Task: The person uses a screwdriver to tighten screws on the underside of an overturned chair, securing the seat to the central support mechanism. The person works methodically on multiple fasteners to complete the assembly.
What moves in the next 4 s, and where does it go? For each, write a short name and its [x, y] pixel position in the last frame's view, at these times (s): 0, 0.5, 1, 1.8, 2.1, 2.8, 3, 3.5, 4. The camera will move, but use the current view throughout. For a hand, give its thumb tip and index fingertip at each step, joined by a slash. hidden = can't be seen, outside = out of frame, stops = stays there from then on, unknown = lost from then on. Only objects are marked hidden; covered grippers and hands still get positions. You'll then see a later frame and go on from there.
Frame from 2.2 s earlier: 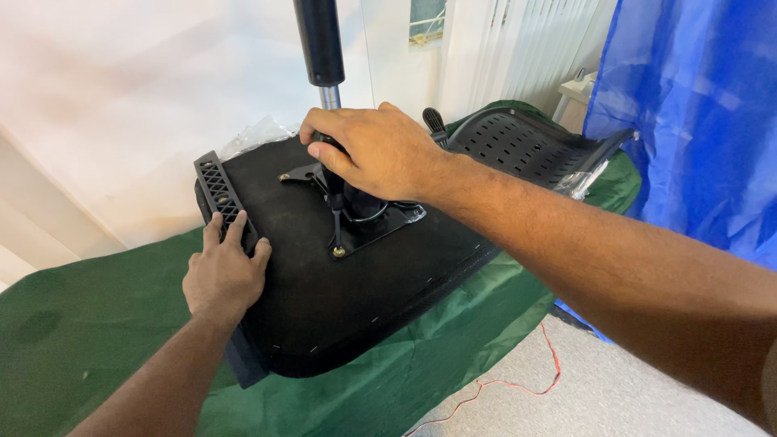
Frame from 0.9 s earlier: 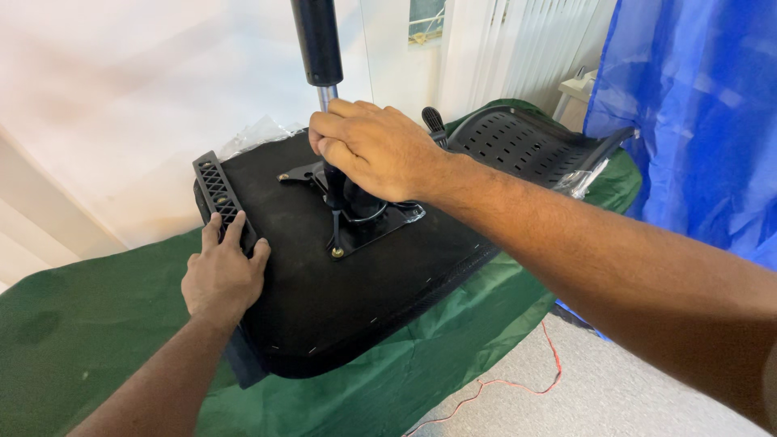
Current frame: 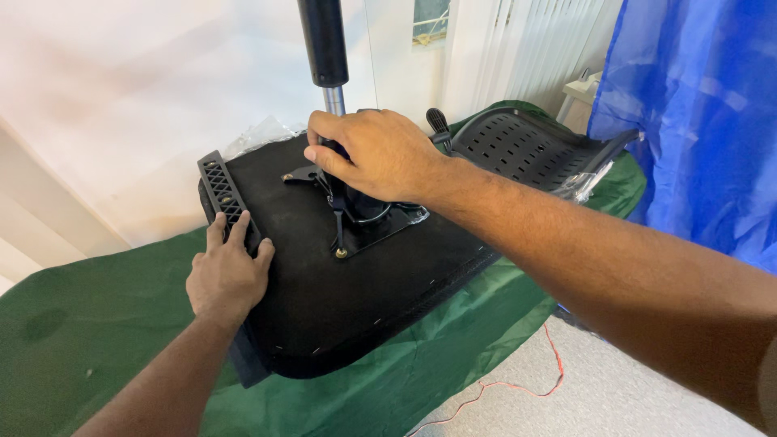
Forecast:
right hand: [320, 155]/[329, 153] [316, 154]/[333, 153] [321, 153]/[331, 150] [324, 146]/[322, 152] [311, 155]/[326, 150] [318, 138]/[320, 148] [328, 149]/[329, 150] [327, 147]/[333, 146] [319, 143]/[325, 141]

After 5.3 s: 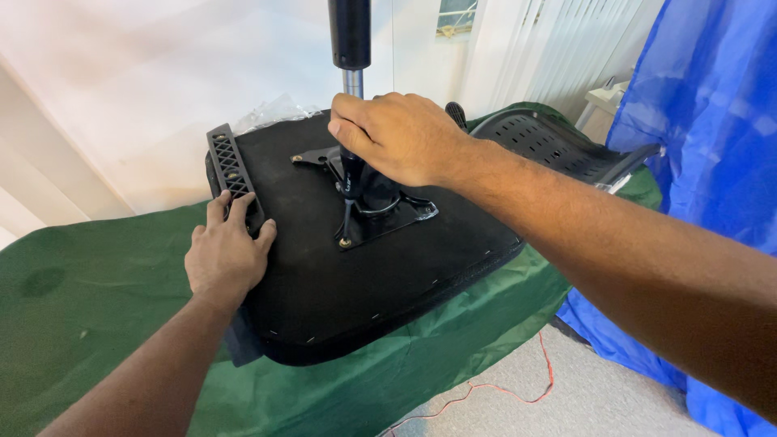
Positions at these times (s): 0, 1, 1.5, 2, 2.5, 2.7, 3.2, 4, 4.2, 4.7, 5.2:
right hand: [343, 126]/[358, 138] [344, 142]/[343, 141] [341, 137]/[347, 142] [343, 133]/[343, 134] [338, 127]/[341, 135] [346, 138]/[352, 137] [330, 134]/[338, 133] [341, 137]/[352, 136] [349, 141]/[344, 132] [327, 138]/[335, 136] [334, 142]/[336, 142]

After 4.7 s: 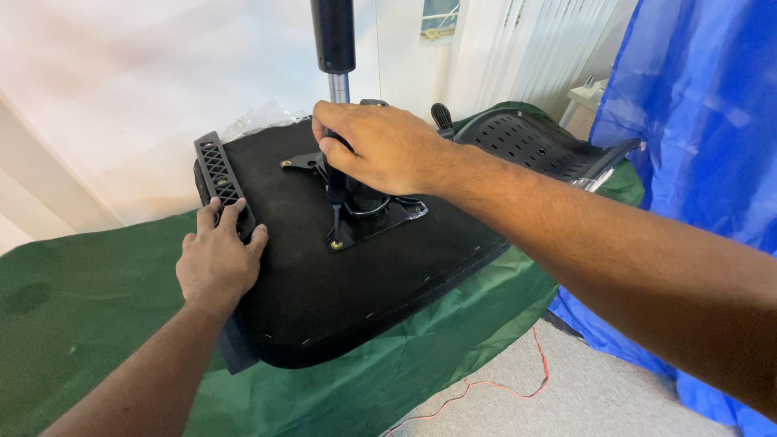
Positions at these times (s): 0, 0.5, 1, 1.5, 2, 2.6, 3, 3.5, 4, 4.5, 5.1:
right hand: [316, 143]/[324, 141] [324, 148]/[325, 147] [331, 147]/[330, 147] [341, 146]/[335, 148] [331, 149]/[326, 149] [339, 146]/[348, 147] [339, 147]/[342, 147] [336, 147]/[337, 147] [339, 146]/[330, 151] [332, 141]/[327, 147] [338, 145]/[330, 142]

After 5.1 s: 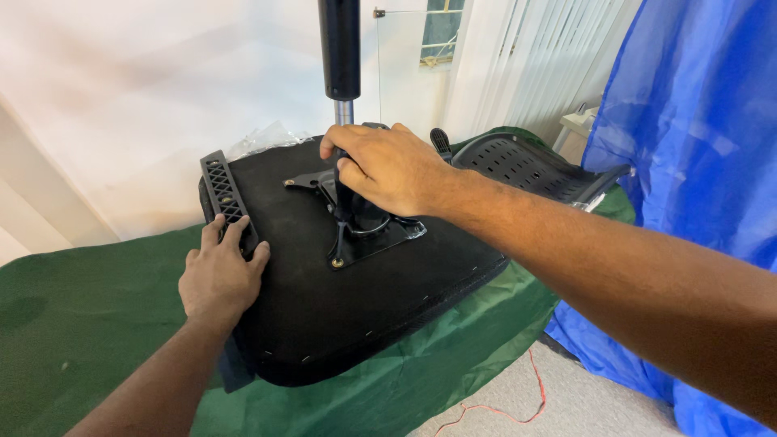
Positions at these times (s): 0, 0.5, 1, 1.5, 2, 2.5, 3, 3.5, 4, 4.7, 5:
black-handled screwdriver: [342, 204] [343, 204] [338, 204] [337, 199] [328, 204] [339, 196] [336, 196] [333, 202] [344, 197] [320, 238] [265, 267]
left hand: [265, 247]/[238, 219] [266, 248]/[238, 219] [264, 247]/[238, 218] [265, 247]/[238, 218] [263, 249]/[237, 219] [264, 248]/[238, 218] [264, 247]/[239, 217] [265, 248]/[241, 218] [268, 248]/[243, 219] [238, 326]/[225, 305] outside
right hand: [341, 163]/[334, 160] [340, 168]/[334, 161] [328, 170]/[337, 164] [325, 190]/[324, 173] [318, 186]/[283, 155] [318, 163]/[318, 166] [310, 158]/[313, 159] [286, 157]/[312, 171] [308, 151]/[328, 183] [279, 221]/[272, 218] [262, 222]/[265, 225]

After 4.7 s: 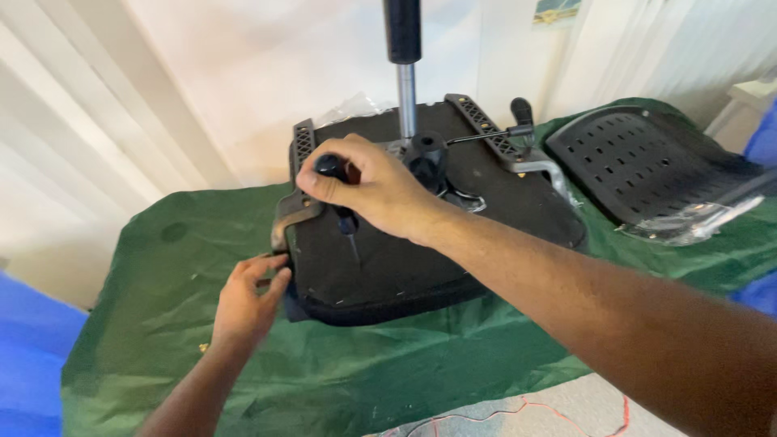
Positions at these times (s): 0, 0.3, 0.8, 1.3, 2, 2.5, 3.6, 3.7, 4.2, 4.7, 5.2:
black-handled screwdriver: [342, 206] [292, 225] [223, 359] [236, 366] [289, 210] [496, 196] [497, 177] [483, 177] [467, 187] [467, 186] [494, 154]
small brass screw: hidden [215, 350] [215, 350] [201, 363] [271, 249] [480, 231] [494, 203] [485, 202] [482, 213] [478, 211] hidden
left hand: [288, 274]/[282, 254] [228, 357]/[225, 356] [209, 369]/[209, 365] [212, 362]/[213, 357] [282, 252]/[292, 248] [472, 235]/[476, 233] [467, 212]/[466, 208] [466, 215]/[465, 211] [472, 214]/[469, 215] [475, 218]/[467, 216] [477, 218]/[469, 215]
right hand: [301, 185]/[304, 183] [290, 185]/[299, 188] [237, 375]/[235, 360] [235, 382]/[244, 368] [273, 255]/[281, 253] [482, 233]/[485, 230] [493, 207]/[492, 207] [485, 205]/[484, 205] [474, 214]/[474, 213] [471, 215]/[475, 216] [521, 162]/[511, 149]

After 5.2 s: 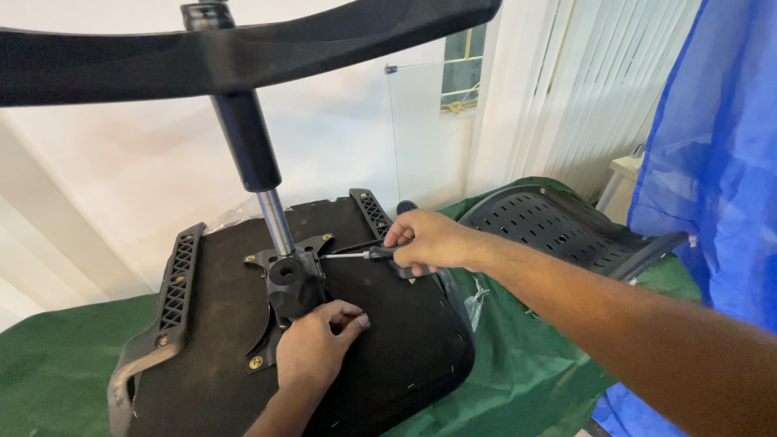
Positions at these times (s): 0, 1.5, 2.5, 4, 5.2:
black-handled screwdriver: [374, 254] [373, 251] [371, 250] [359, 255] [361, 268]
right hand: [400, 261]/[393, 245] [363, 228]/[376, 208] [358, 228]/[370, 205] [342, 228]/[357, 220] [343, 242]/[357, 231]

